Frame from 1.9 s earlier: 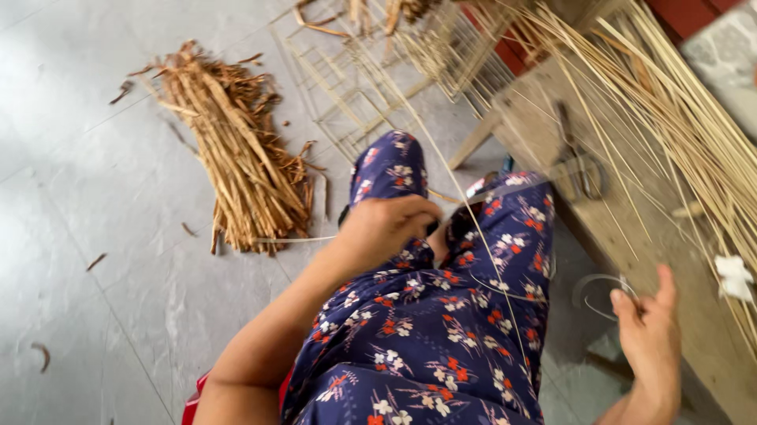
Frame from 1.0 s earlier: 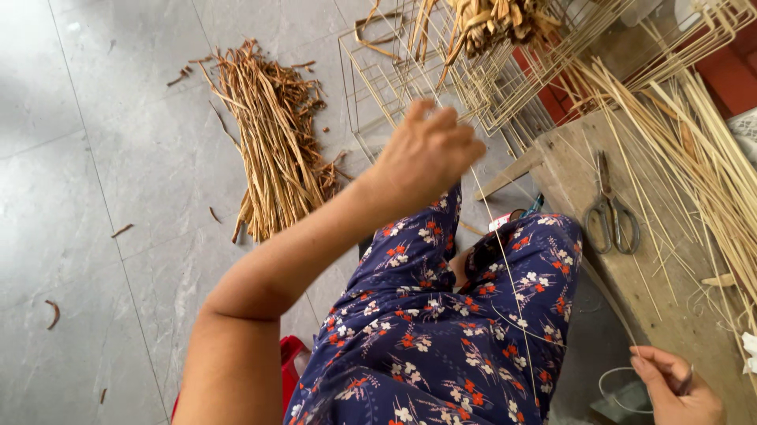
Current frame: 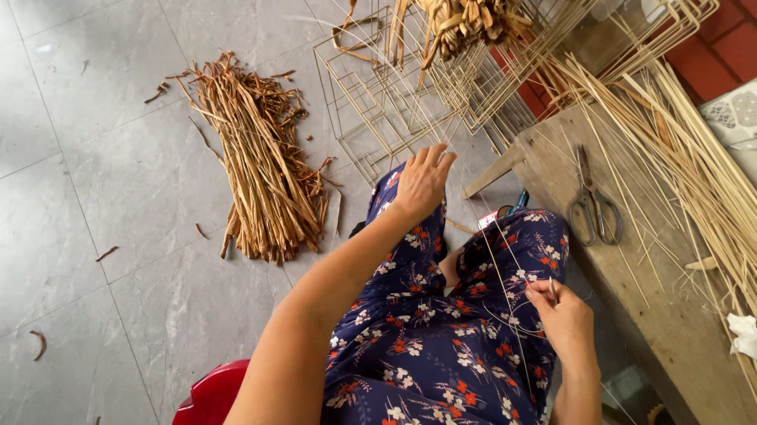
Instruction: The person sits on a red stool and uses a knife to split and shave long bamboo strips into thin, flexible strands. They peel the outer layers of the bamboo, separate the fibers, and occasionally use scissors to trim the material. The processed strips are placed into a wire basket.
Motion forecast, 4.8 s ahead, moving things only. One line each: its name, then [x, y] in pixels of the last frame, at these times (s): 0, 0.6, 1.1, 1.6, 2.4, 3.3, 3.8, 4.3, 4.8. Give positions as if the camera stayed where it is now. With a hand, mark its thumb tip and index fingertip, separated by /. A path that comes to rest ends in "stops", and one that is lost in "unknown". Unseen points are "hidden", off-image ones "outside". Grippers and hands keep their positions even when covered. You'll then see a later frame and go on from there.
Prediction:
black-handled knife: [554, 295] [547, 306] outside outside [549, 258] [590, 243] [598, 267] [585, 293] [694, 282]
thin bamboo strand with curled end: [450, 171] [451, 194] [440, 198] [436, 170] [442, 135] [441, 76] [456, 81] [448, 73] [448, 73]
thin bamboo strand: [465, 195] [465, 195] [495, 216] [498, 194] [463, 156] [485, 107] [473, 116] stops
left hand: [439, 174]/[453, 154] [449, 199]/[472, 182] [450, 192]/[464, 183] [467, 197]/[477, 188] [463, 194]/[477, 163] [468, 183]/[472, 180] [471, 184]/[475, 178] [470, 186]/[471, 182] [467, 191]/[469, 187]
right hand: [531, 292]/[533, 288] [525, 304]/[528, 303] [671, 421]/[665, 414] [656, 393]/[641, 378] [533, 255]/[543, 263] [557, 191]/[558, 192] [597, 218]/[583, 213] [603, 219]/[589, 210] [687, 222]/[698, 215]

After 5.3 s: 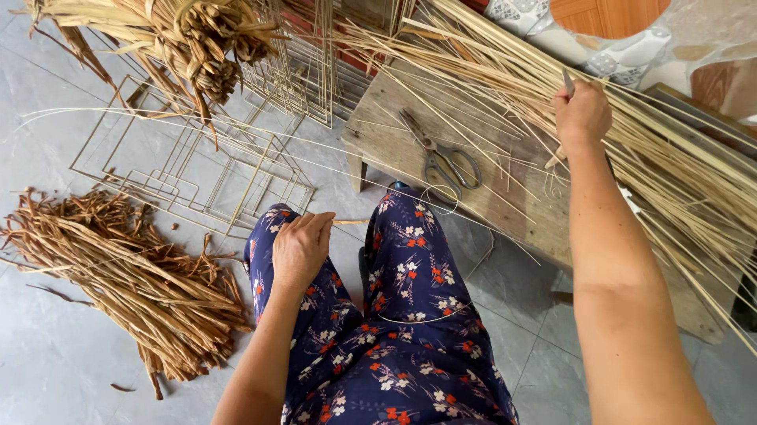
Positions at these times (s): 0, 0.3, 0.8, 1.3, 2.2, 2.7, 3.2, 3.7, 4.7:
black-handled knife: [591, 130] [593, 108] [636, 83] [754, 79] [608, 240] [693, 226] [561, 230] [561, 215] [569, 220]
dark metal scissors: [433, 150] [433, 150] [433, 150] [433, 150] [433, 150] [433, 150] [433, 150] [433, 150] [450, 152]
long pale bamboo strip: hidden hidden [578, 67] [684, 20] [308, 256] [300, 227] [297, 207] [304, 220] [321, 205]
left hand: [330, 221]/[330, 215] [329, 221]/[330, 216] [325, 220]/[326, 215] [333, 216]/[333, 201] [85, 315]/[95, 285] [88, 305]/[96, 285] [93, 336]/[102, 323] [118, 345]/[128, 334] [137, 349]/[147, 340]
right hand: [560, 94]/[567, 93] [569, 92]/[576, 91] [612, 85]/[619, 79] [705, 91]/[706, 86] [552, 205]/[560, 198] [665, 212]/[671, 193] [542, 215]/[537, 203] [500, 186]/[520, 168] [459, 162]/[464, 130]

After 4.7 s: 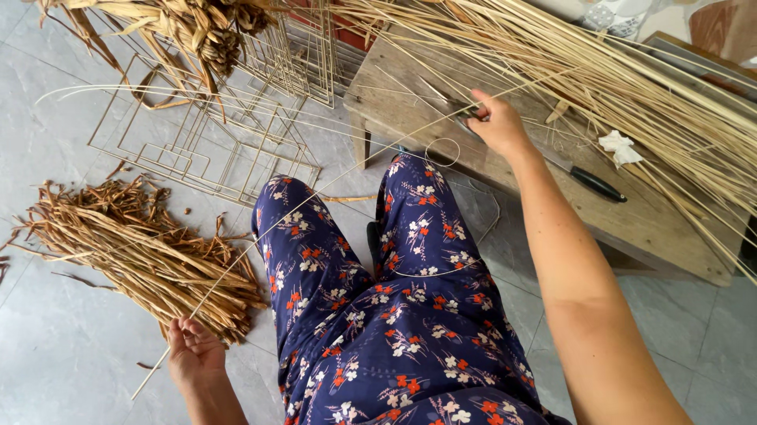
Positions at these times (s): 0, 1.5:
dark metal scissors: [460, 112] [572, 141]
left hand: [167, 330]/[175, 321] [150, 347]/[157, 338]
right hand: [468, 125]/[472, 92] [549, 143]/[542, 134]

